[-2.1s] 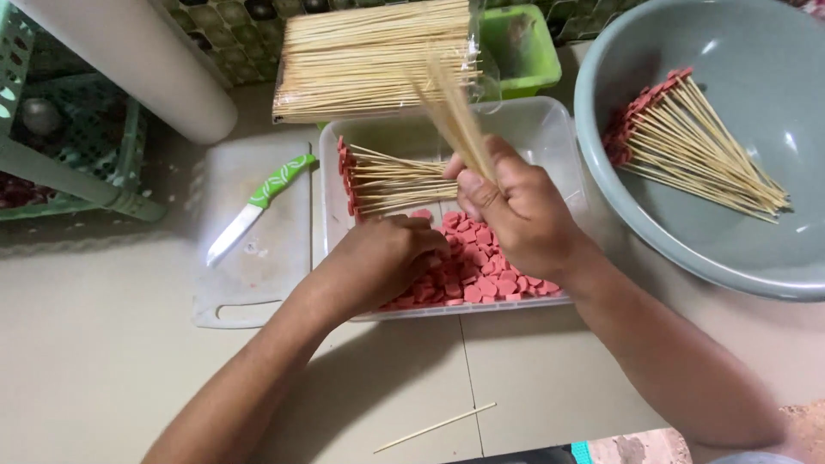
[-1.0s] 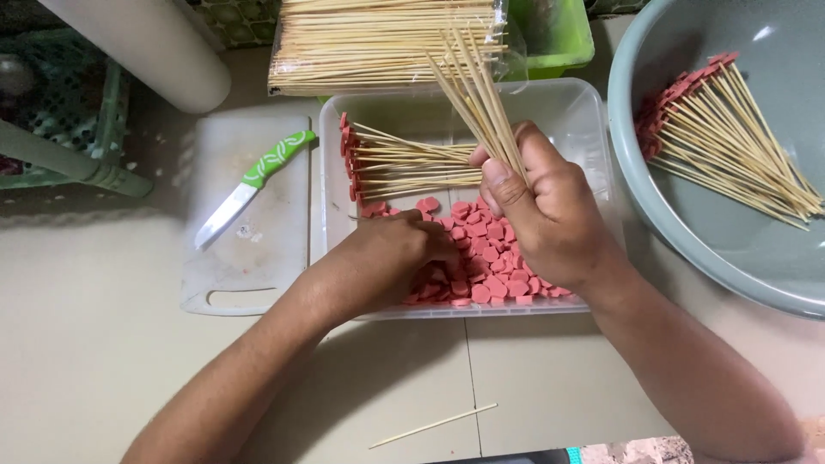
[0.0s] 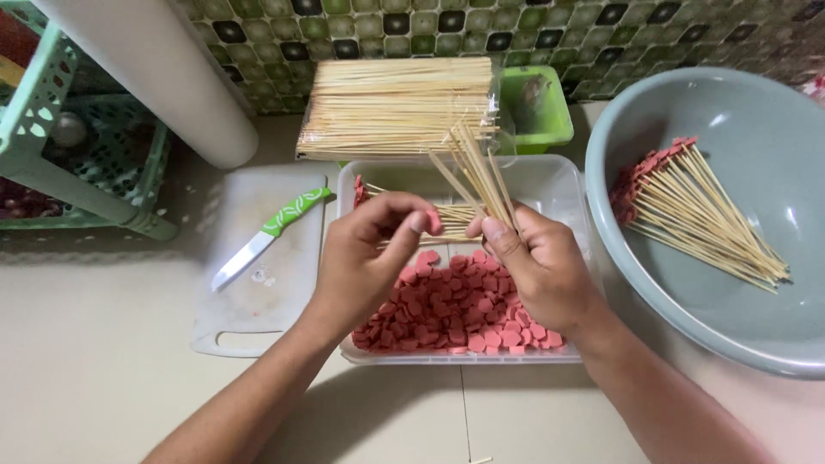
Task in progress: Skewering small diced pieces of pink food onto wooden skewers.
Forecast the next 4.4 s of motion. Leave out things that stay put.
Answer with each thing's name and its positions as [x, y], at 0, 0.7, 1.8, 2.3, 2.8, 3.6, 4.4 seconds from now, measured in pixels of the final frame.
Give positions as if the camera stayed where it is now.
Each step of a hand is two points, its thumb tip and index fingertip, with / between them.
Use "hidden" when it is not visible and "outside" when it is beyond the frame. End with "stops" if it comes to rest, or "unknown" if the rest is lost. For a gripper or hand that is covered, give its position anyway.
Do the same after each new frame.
bunch of bare wooden skewers: [490, 191] [488, 195] [493, 205] [489, 206] [485, 207] stops
small pink food piece: [434, 224] [389, 187] stops
single wooden skewer: [459, 188] [447, 195] [446, 209] [445, 213] [446, 205] [440, 217] [440, 218]
left hand: [422, 217]/[437, 206] [387, 193]/[389, 166] [389, 196]/[388, 173] stops
right hand: [498, 223]/[473, 240] [485, 234]/[477, 220] [477, 243]/[477, 232] [467, 240]/[465, 234] [469, 235]/[463, 243] [469, 236]/[459, 236] [469, 233]/[459, 234]

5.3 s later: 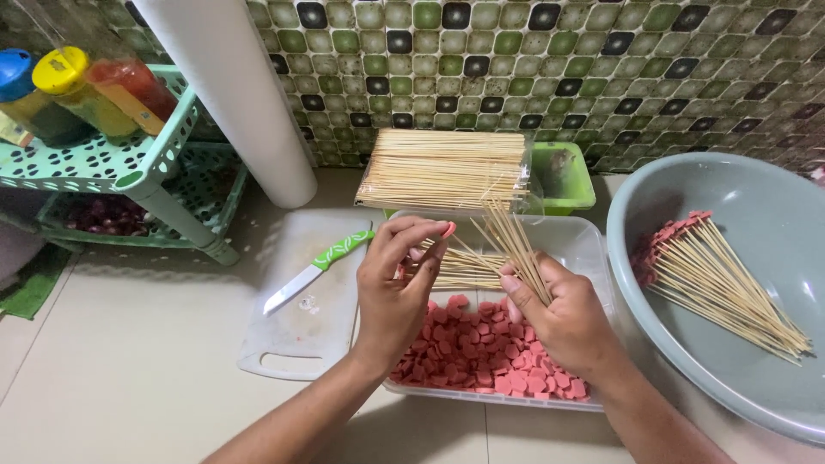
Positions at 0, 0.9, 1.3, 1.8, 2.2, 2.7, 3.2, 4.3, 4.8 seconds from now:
bunch of bare wooden skewers: [518, 255] [512, 256] [511, 257] [509, 256] [525, 246] [480, 250] [447, 255] [443, 259] [444, 253]
small pink food piece: [449, 229] [442, 240] [442, 242] [443, 244] [459, 225] [424, 251] hidden hidden hidden
single wooden skewer: [483, 259] [480, 265] [480, 266] [479, 266] [492, 255] [457, 270] hidden hidden hidden
left hand: [444, 243]/[448, 224] [432, 240]/[448, 231] [433, 240]/[448, 234] [434, 240]/[448, 229] [483, 319]/[501, 303] [516, 368]/[503, 358] [516, 367]/[519, 358] [503, 357]/[499, 337] [499, 356]/[490, 340]
right hand: [507, 280]/[498, 282] [504, 287]/[495, 295] [505, 288]/[493, 293] [505, 286]/[494, 291] [516, 270]/[508, 278] [486, 277]/[493, 288] [464, 265]/[466, 265] [472, 268]/[457, 261] [477, 270]/[460, 260]

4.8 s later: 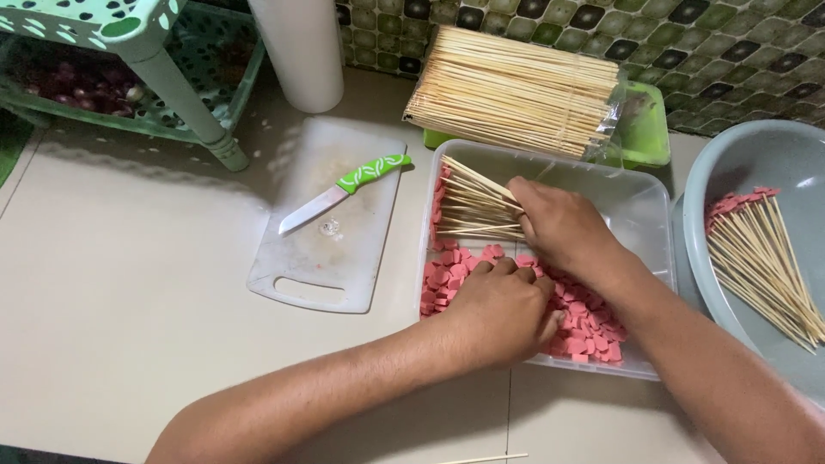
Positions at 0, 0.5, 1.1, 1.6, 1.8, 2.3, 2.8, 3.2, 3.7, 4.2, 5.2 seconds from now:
bunch of bare wooden skewers: [494, 192] [504, 175] [652, 162] [619, 195] [618, 197] [612, 199] [634, 199] [613, 203] [639, 205] [604, 218] [608, 214]
single wooden skewer: hidden hidden hidden hidden hidden hidden hidden hidden [591, 197] [564, 214] [567, 210]
left hand: [554, 315]/[539, 295] [555, 317]/[543, 295] [526, 298]/[543, 293] [486, 283]/[530, 293] [539, 321]/[556, 318] [535, 337]/[540, 335] [534, 331]/[531, 343] [554, 300]/[572, 305] [548, 177]/[550, 154] [551, 175]/[552, 150] [555, 180]/[564, 146]
right hand: [529, 217]/[511, 203] [539, 205]/[522, 186] [631, 208]/[602, 216] [607, 239]/[582, 238] [611, 242]/[585, 241] [608, 245]/[581, 248] [624, 242]/[592, 233] [615, 241]/[579, 222] [619, 237]/[605, 223] [596, 245]/[582, 233] [600, 243]/[586, 236]

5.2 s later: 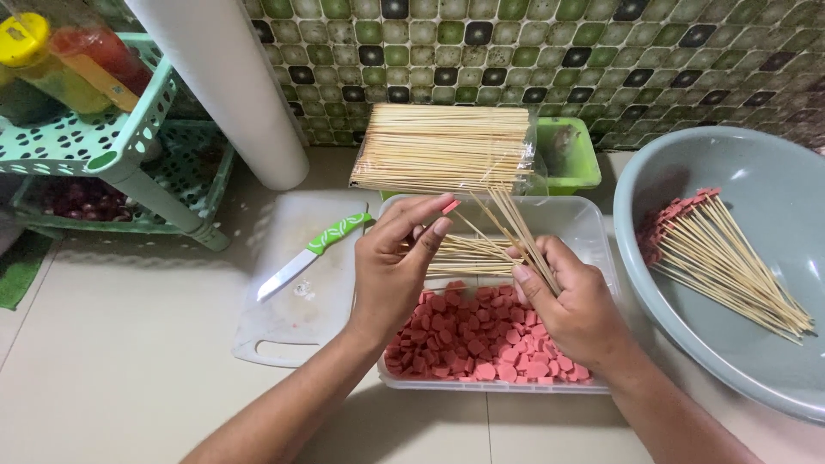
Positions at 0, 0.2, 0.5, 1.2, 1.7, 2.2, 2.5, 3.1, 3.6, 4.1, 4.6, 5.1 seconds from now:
bunch of bare wooden skewers: [523, 238] [525, 238] [524, 238] [525, 239] [518, 242] [519, 243] [523, 239] [499, 231] [439, 244] [437, 251] [442, 249] [458, 232]
small pink food piece: [450, 206] [453, 205] [456, 207] [458, 209] [449, 217] [449, 218] [455, 211] [434, 221] hidden hidden hidden hidden
single wooden skewer: [489, 240] [491, 240] [492, 241] [493, 242] [488, 245] [489, 246] [495, 244] [478, 246] [462, 258] [447, 268] [433, 278] [461, 282]
left hand: [449, 219]/[449, 190] [448, 219]/[452, 188] [447, 221]/[456, 190] [433, 220]/[452, 192] [437, 219]/[457, 210] [442, 220]/[462, 212] [423, 211]/[440, 201] [545, 395]/[530, 380] [545, 394]/[533, 380] [543, 394]/[545, 376] [545, 400]/[537, 377] [539, 368]/[530, 363]
right hand: [521, 265]/[511, 260] [521, 266]/[512, 264] [522, 267]/[515, 266] [522, 267]/[515, 270] [518, 272]/[511, 272] [520, 271]/[512, 274] [523, 267]/[514, 267] [506, 262]/[493, 257] [467, 262]/[469, 260] [465, 272]/[457, 274] [469, 268]/[461, 265] [484, 255]/[476, 253]

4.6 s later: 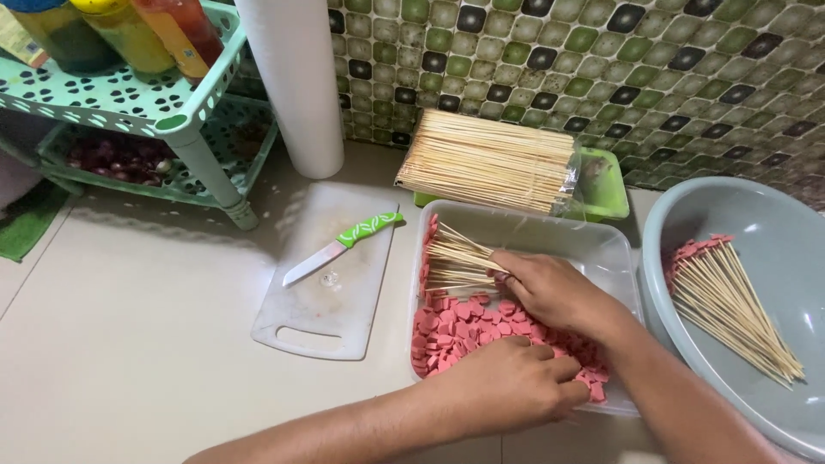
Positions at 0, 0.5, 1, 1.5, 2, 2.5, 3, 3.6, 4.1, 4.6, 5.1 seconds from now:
bunch of bare wooden skewers: [477, 258] [505, 243] [531, 266] [530, 268] [540, 264] [554, 250] [564, 245] [553, 252] stops
small pink food piece: hidden hidden hidden hidden hidden hidden [512, 235] [505, 220] [507, 219] stops
single wooden skewer: [462, 285] [489, 292] [489, 292] [489, 292] [489, 292] [489, 292] hidden hidden hidden hidden hidden
single wooden skewer: hidden hidden hidden hidden hidden hidden [543, 238] [530, 253] stops
left hand: [572, 416]/[566, 392] [572, 384]/[559, 378] [502, 330]/[520, 328] [495, 343]/[513, 345] [490, 348]/[509, 347] [501, 351]/[521, 339] [513, 240]/[518, 220] [499, 222]/[505, 206] [503, 226]/[507, 210] stops
right hand: [503, 279]/[493, 276] [529, 268]/[519, 265] [552, 293]/[541, 306] [551, 294]/[541, 308] [553, 291]/[543, 294] [565, 273]/[554, 286] [572, 270]/[558, 261] [560, 284]/[555, 272] stops

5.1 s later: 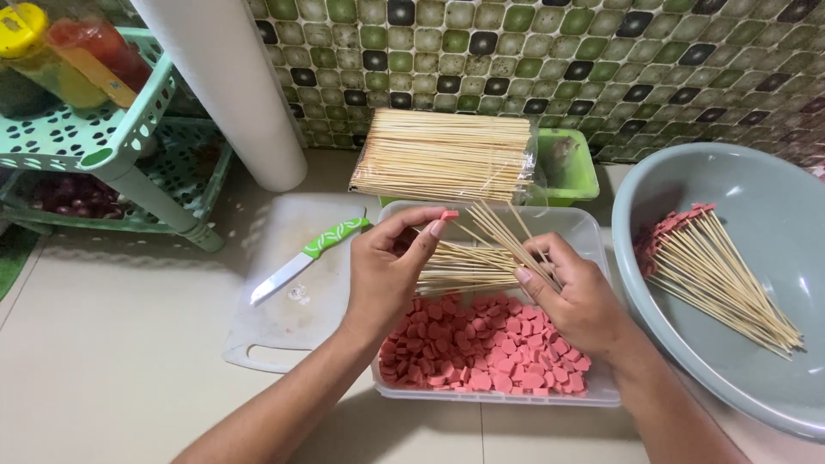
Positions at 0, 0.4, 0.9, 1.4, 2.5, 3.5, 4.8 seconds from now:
bunch of bare wooden skewers: [511, 241] [511, 241] [513, 245] [512, 246] [508, 251] [450, 241] [456, 227]
left hand: [445, 221]/[447, 205] [444, 222]/[446, 207] [446, 232]/[452, 215] [451, 239]/[457, 222] [444, 236]/[460, 221] [519, 360]/[491, 364] [512, 361]/[486, 364]
right hand: [521, 271]/[514, 260] [523, 269]/[516, 260] [527, 274]/[516, 265] [520, 278]/[515, 267] [516, 280]/[512, 270] [481, 265]/[478, 259] [490, 253]/[480, 251]

